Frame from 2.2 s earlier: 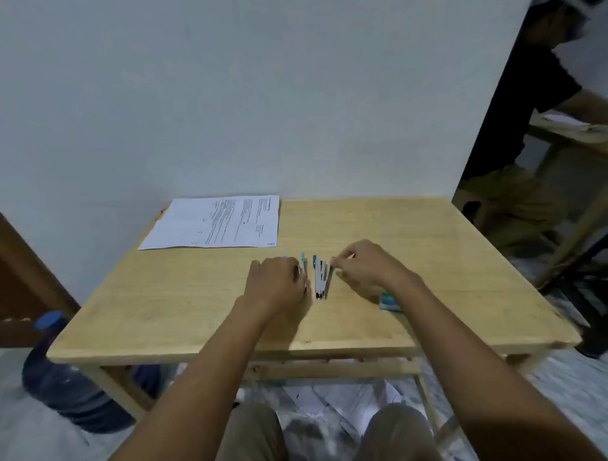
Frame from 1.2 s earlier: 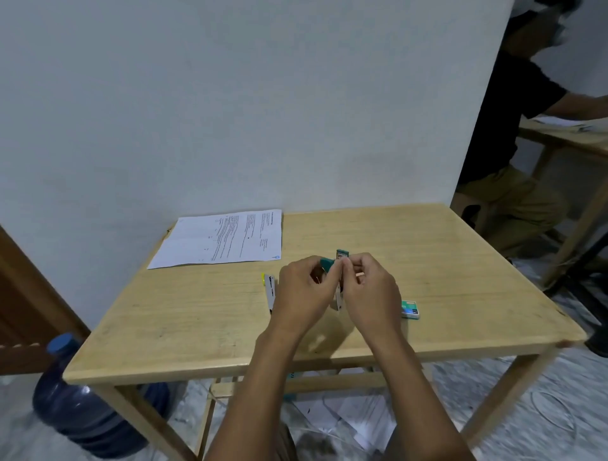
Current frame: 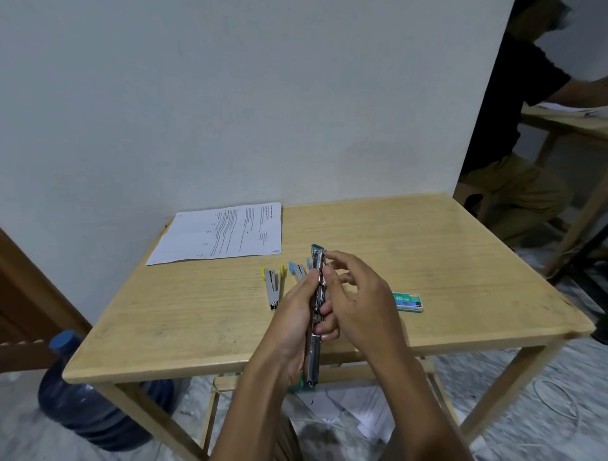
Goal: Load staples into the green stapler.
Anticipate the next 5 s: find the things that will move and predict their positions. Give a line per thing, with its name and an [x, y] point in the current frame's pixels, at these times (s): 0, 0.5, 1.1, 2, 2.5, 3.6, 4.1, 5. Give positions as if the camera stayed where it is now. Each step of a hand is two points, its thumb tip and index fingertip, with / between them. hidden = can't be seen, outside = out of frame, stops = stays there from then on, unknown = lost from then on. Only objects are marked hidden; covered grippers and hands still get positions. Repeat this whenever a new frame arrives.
green stapler: [314, 317] [314, 321] [298, 309] [306, 315] [305, 316] [323, 284] [304, 316] [324, 314]
left hand: [319, 268]/[343, 275] [314, 271]/[334, 278] [292, 262]/[308, 278] [308, 261]/[327, 268] [304, 268]/[323, 286] [323, 279]/[326, 277] [306, 270]/[322, 284] [335, 278]/[333, 303]
right hand: [324, 268]/[323, 254] [320, 278]/[316, 277] [307, 298]/[310, 296] [313, 262]/[304, 247] [328, 253]/[308, 258] [338, 284]/[312, 271] [350, 286]/[355, 261] [383, 242]/[375, 237]

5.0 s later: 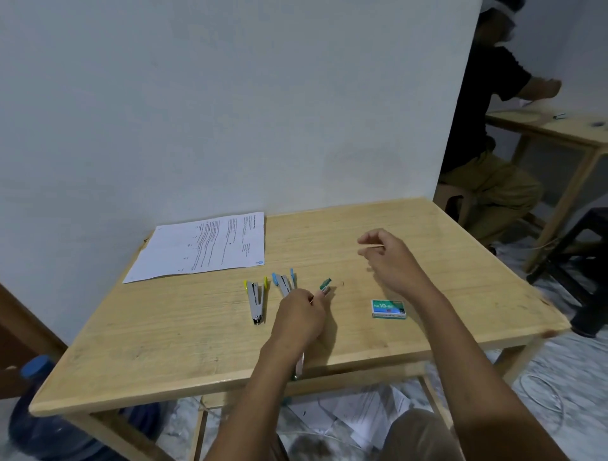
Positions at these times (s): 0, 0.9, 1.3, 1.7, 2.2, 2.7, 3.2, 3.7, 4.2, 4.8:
green stapler: [309, 325] [307, 320] [307, 320] [307, 320] [307, 320] [307, 320] [307, 320] [322, 292] [310, 322] [306, 333]
green and blue staple box: [389, 309] [392, 307] [388, 303] [391, 307] [395, 307] [384, 307] [386, 307] [403, 304] stops
small strip of staples: hidden hidden hidden hidden hidden hidden [378, 291] [390, 278] [366, 284] [325, 299]
left hand: [319, 288]/[317, 313] [391, 315]/[380, 289] [384, 306]/[377, 295] [381, 309]/[376, 291] [374, 306]/[370, 289] [374, 306]/[369, 290] [375, 308]/[369, 286] [329, 288]/[315, 290] [322, 284]/[328, 294] [320, 302]/[338, 302]
right hand: [365, 249]/[357, 245] [388, 305]/[401, 306] [389, 301]/[392, 302] [385, 315]/[384, 296] [399, 301]/[394, 288] [373, 303]/[372, 305] [377, 291]/[373, 291] [392, 281]/[388, 271] [373, 284]/[366, 277] [327, 295]/[319, 290]

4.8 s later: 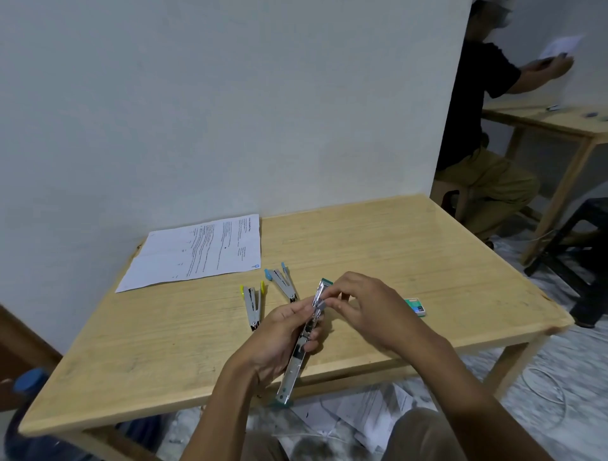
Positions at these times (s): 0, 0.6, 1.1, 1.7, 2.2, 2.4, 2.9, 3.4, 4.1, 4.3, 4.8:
right hand: [324, 299]/[316, 294] [314, 302]/[308, 297] [314, 302]/[315, 298] [323, 322]/[311, 309] [322, 311]/[312, 303] [322, 316]/[304, 315] [325, 316]/[310, 312] [330, 312]/[316, 303] [319, 318]/[316, 312] [318, 311]/[313, 304] [316, 303]/[311, 296]

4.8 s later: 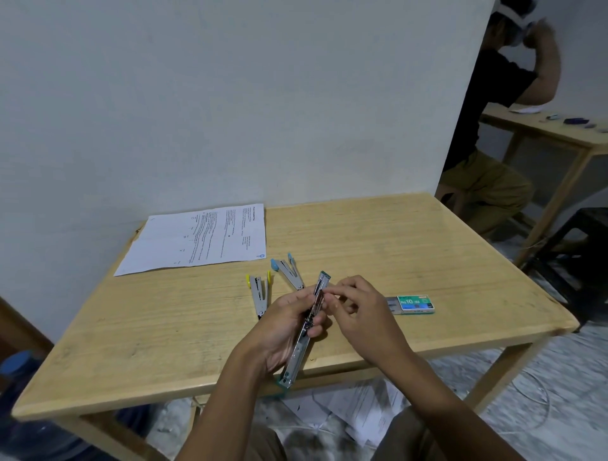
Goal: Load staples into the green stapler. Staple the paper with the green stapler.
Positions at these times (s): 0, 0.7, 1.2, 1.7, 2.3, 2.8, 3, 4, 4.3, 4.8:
green stapler: [304, 330] [305, 331] [304, 326] [305, 312] [317, 288] [320, 282] [322, 265] [287, 228] [286, 218] [293, 205]
printed white paper: [198, 238] [198, 238] [198, 238] [198, 238] [198, 238] [198, 238] [198, 238] [213, 233] [203, 223] [204, 218]
left hand: [317, 296]/[336, 297] [320, 299]/[339, 296] [311, 294]/[328, 284] [305, 291]/[317, 283] [314, 291]/[328, 275] [310, 283]/[331, 283] [257, 255]/[271, 256] [200, 238]/[147, 247] [180, 221]/[147, 226] [162, 227]/[135, 240]
right hand: [327, 295]/[321, 288] [325, 288]/[324, 290] [302, 339]/[311, 331] [305, 355]/[306, 339] [324, 258]/[310, 274] [322, 248]/[311, 266] [316, 229]/[309, 251] [274, 198]/[277, 222] [262, 214]/[280, 220] [263, 205]/[277, 195]

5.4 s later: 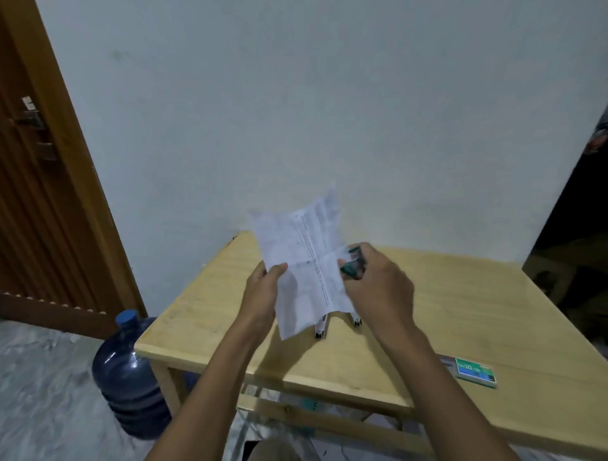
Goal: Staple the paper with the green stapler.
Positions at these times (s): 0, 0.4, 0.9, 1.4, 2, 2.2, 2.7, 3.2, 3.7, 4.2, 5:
green stapler: [354, 264] [318, 290] [386, 289] [384, 292] [363, 331] [354, 332] [352, 324] [360, 327] [380, 320] [365, 300] [378, 287]
printed white paper: [304, 266] [313, 270] [311, 263] [327, 261] [308, 254] [304, 252] [308, 251] [314, 255] [317, 266] [294, 261] [258, 260]
left hand: [285, 265]/[292, 260] [283, 259]/[307, 261] [294, 267]/[296, 255] [320, 291]/[321, 280] [324, 285]/[325, 282] [323, 284]/[324, 279] [326, 284]/[330, 280] [319, 279]/[321, 273] [317, 285]/[319, 277] [280, 272]/[282, 266] [286, 279]/[271, 279]
right hand: [345, 265]/[351, 263] [297, 292]/[295, 277] [357, 276]/[358, 289] [356, 276]/[354, 283] [355, 297]/[341, 313] [347, 295]/[332, 302] [346, 289]/[333, 293] [349, 287]/[339, 293] [385, 283]/[352, 300] [342, 281]/[340, 293] [357, 272]/[358, 270]

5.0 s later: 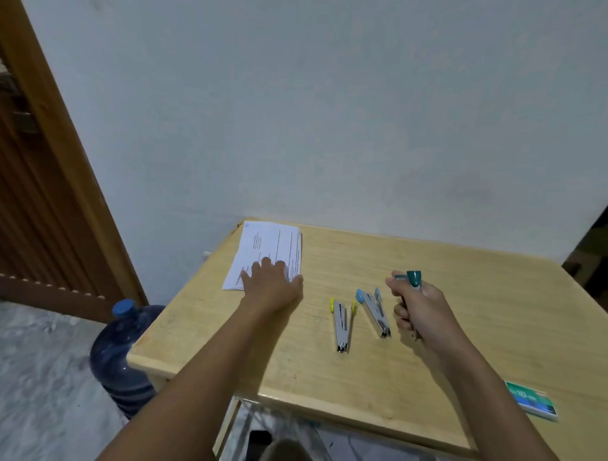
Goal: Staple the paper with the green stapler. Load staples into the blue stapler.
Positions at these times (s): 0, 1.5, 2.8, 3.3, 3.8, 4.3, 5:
green stapler: [411, 293] [420, 262] [435, 268] stops
blue stapler: [374, 312] [374, 312] [394, 320] [406, 320] [393, 300] [409, 349] [384, 360]
left hand: [299, 275]/[282, 275] [358, 310]/[354, 297] [350, 302]/[347, 298] [432, 318]/[429, 327] [420, 316]/[418, 321] [426, 323]/[449, 358] [404, 311]/[444, 339]
right hand: [388, 275]/[388, 272] [419, 268]/[430, 260] [410, 301]/[407, 320] [426, 309]/[417, 309] [419, 304]/[412, 301] [442, 292]/[426, 296] [424, 319]/[410, 299]

